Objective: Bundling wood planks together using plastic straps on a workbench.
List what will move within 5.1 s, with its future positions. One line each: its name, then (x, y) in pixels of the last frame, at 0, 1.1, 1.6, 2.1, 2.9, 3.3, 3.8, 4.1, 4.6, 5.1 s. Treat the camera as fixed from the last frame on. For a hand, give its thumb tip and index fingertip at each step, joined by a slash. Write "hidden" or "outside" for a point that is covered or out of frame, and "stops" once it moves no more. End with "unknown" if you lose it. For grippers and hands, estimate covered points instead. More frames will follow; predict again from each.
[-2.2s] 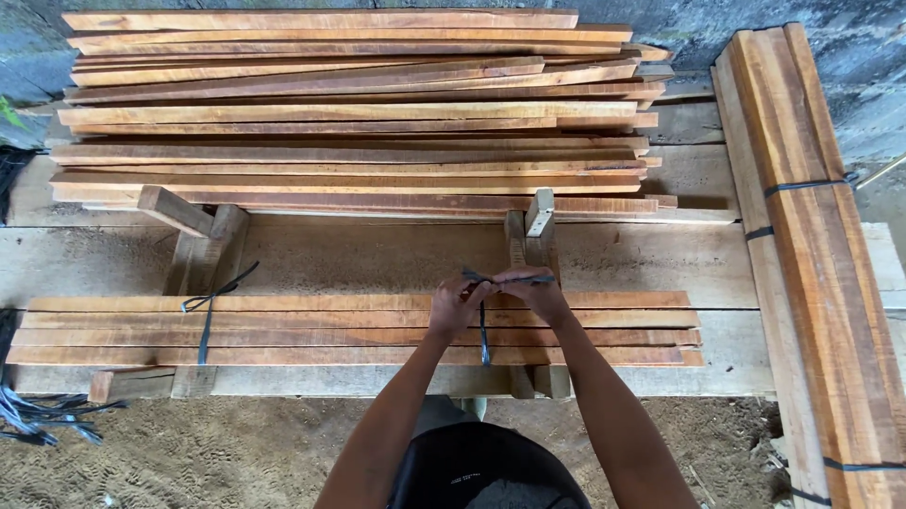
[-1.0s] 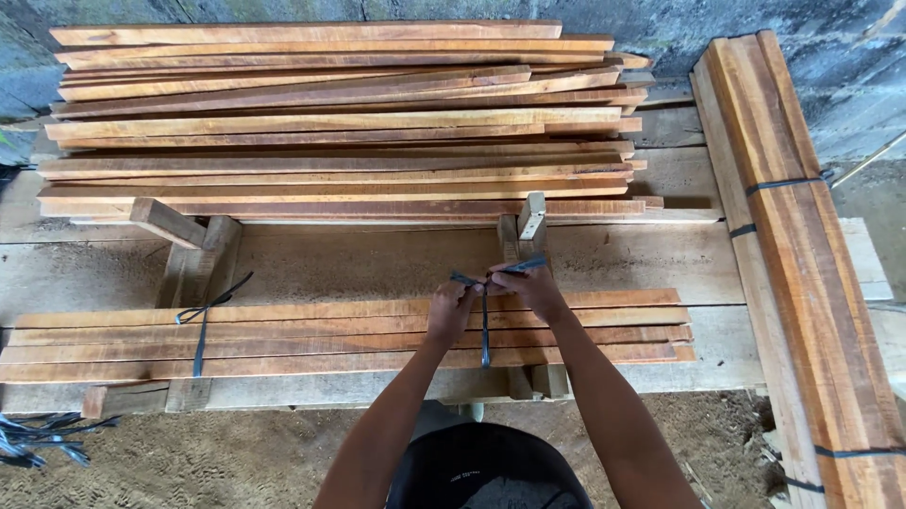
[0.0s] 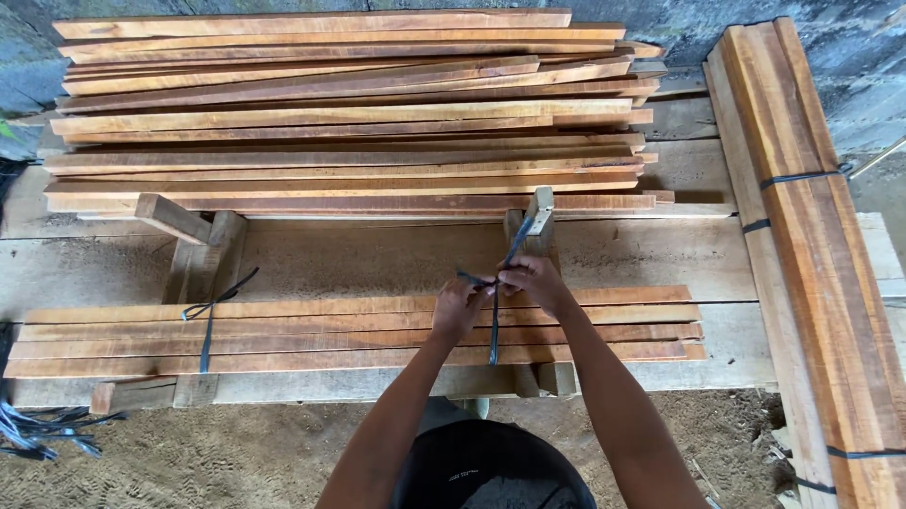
left hand: (495, 286)/(483, 291) (496, 293)/(491, 295) (494, 308)/(489, 310) (486, 301)/(485, 305) (480, 305)/(489, 303) (473, 273)/(487, 286) (470, 285)/(484, 304) (480, 304)/(489, 319) (476, 302)/(487, 317) (467, 291)/(481, 304)
right hand: (501, 275)/(503, 273) (500, 264)/(507, 274) (500, 260)/(508, 270) (495, 262)/(508, 282) (506, 242)/(503, 245) (502, 232)/(497, 242) (471, 232)/(475, 252) (475, 232)/(479, 254) (459, 241)/(464, 259) (465, 245)/(468, 261)

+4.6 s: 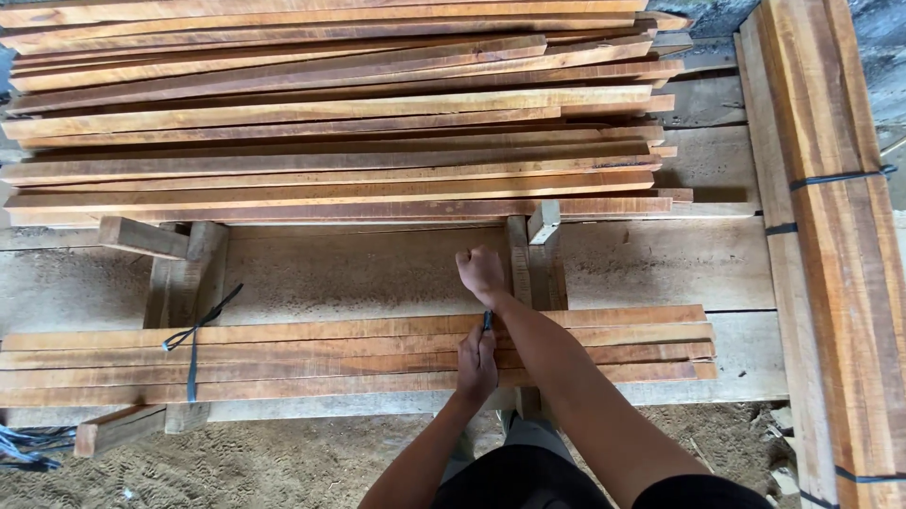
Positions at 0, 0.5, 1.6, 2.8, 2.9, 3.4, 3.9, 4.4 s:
strapped bundle of wood planks: (354, 358) (357, 366) (344, 359) (352, 361) (349, 365) (353, 379) (346, 365) (354, 372)
black plastic strap: (488, 320) (489, 336) (484, 318) (488, 323) (486, 325) (482, 332) (471, 325) (488, 346)

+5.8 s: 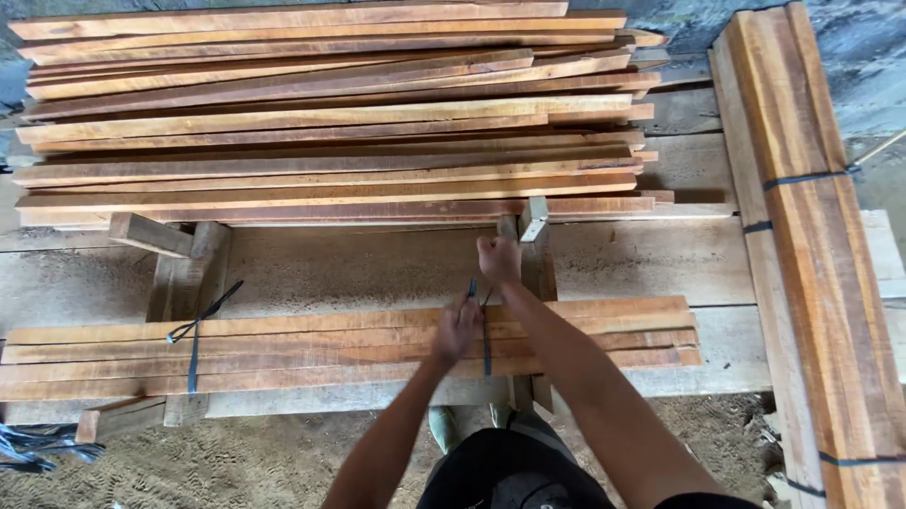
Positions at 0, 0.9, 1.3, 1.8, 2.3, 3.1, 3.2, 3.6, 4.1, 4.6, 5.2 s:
black plastic strap: (486, 318) (492, 335) (487, 333) (489, 332) (489, 316) (491, 318) (492, 320) stops
left hand: (468, 297)/(475, 318) (476, 272)/(479, 285) (476, 293)/(475, 310) (474, 285)/(479, 301) (490, 286)/(484, 309) (491, 298)/(489, 294) (492, 296)/(489, 293) (490, 293)/(487, 292) (483, 300)/(465, 292) (486, 301)/(471, 303) (484, 299)/(469, 309)
right hand: (485, 239)/(490, 260) (501, 323)/(482, 305) (499, 322)/(488, 315) (499, 323)/(487, 312) (527, 294)/(518, 298) (487, 263)/(485, 260) (493, 277)/(494, 271) (496, 305)/(490, 293) stops

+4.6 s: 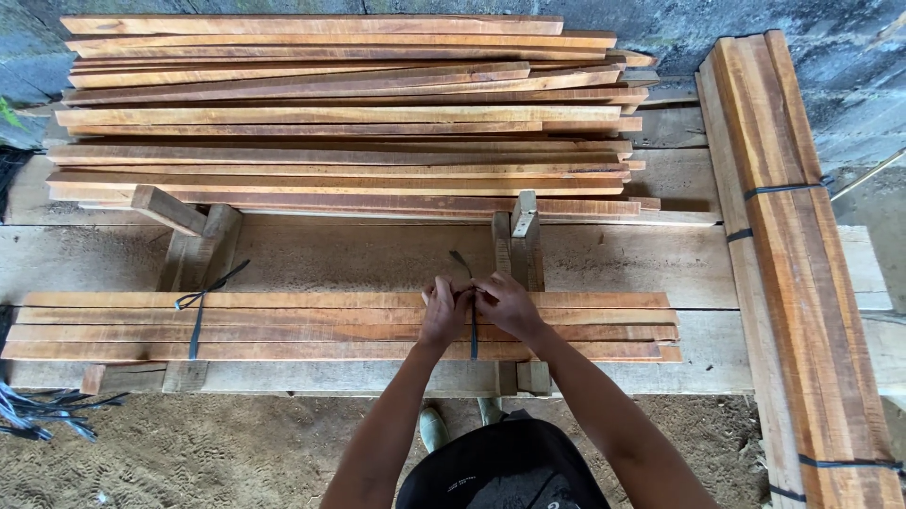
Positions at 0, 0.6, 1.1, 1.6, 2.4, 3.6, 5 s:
black plastic strap: (473, 314) (472, 314) (473, 319) (476, 315) (474, 310) (474, 312) (505, 289)
left hand: (471, 290)/(456, 290) (470, 289)/(455, 297) (469, 290)/(454, 293) (477, 294)/(471, 289) (470, 299)/(466, 298) (476, 295)/(469, 301) (423, 297)/(414, 293)
right hand: (479, 293)/(471, 283) (475, 290)/(472, 286) (475, 288)/(474, 291) (473, 285)/(472, 289) (481, 283)/(479, 282) (474, 256)/(488, 276) (457, 287)/(471, 284)

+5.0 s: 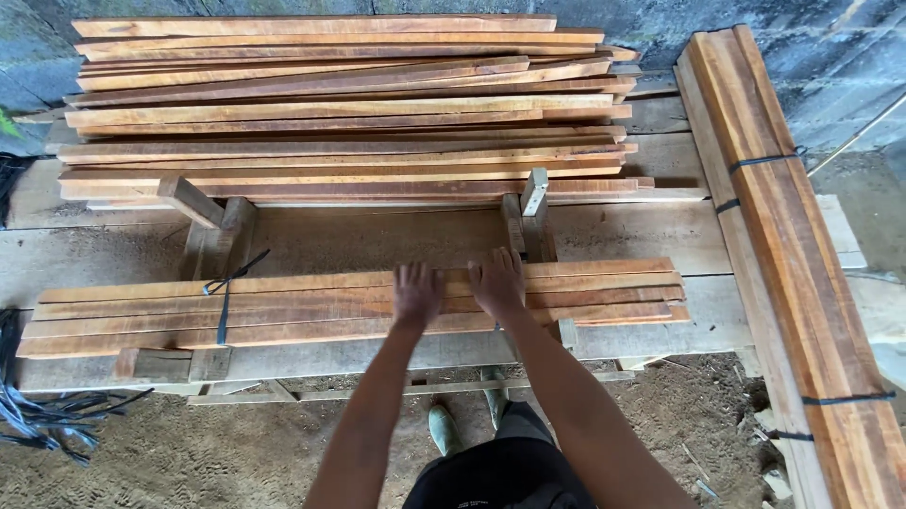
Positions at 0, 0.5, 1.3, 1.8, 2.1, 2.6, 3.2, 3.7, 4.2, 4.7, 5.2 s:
strapped bundle of wood planks: (357, 304) (359, 312) (362, 309) (359, 314) (347, 311) (337, 311) (353, 313) (359, 265) (356, 267) (346, 256) (342, 262)
black plastic strap: (518, 263) (518, 261) (520, 255) (499, 264) (476, 282) (476, 299) (487, 304) (491, 282) (495, 260) (485, 246) (485, 248)
left hand: (439, 275)/(430, 272) (398, 296)/(382, 271) (405, 291)/(387, 264) (358, 323)/(357, 286) (276, 313)/(274, 280) (272, 312)/(262, 280) (258, 341)/(271, 294) (262, 276)/(266, 246) (291, 275)/(268, 245) (304, 266)/(287, 241) (287, 275)/(265, 250)
right hand: (473, 263)/(484, 261) (470, 286)/(486, 260) (475, 281)/(489, 257) (445, 283)/(469, 261) (430, 293)/(446, 268) (427, 295)/(451, 270) (460, 336)/(442, 281) (465, 277)/(462, 246) (415, 280)/(429, 237) (373, 267)/(399, 243) (400, 267)/(423, 247)

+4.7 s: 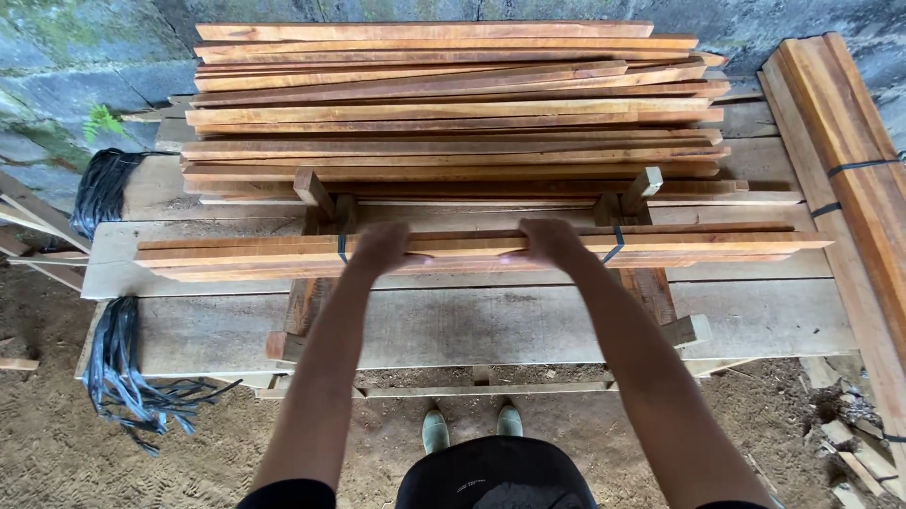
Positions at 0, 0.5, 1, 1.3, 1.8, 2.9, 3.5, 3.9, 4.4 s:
black plastic strap: (617, 243) (618, 244) (620, 246) (619, 250) hidden (594, 279) (588, 277) stops
left hand: (430, 261)/(408, 237) (411, 270)/(389, 245) (424, 271)/(401, 244) (458, 271)/(449, 239) (394, 272)/(385, 243) (394, 276)/(381, 240) (395, 273)/(385, 239) (408, 273)/(387, 245) (418, 272)/(389, 247)
right hand: (505, 262)/(524, 240) (530, 263)/(548, 245) (518, 266)/(540, 242) (468, 268)/(482, 240) (558, 268)/(566, 239) (566, 270)/(578, 241) (560, 270)/(575, 240) (557, 264)/(575, 241) (556, 268)/(572, 233)

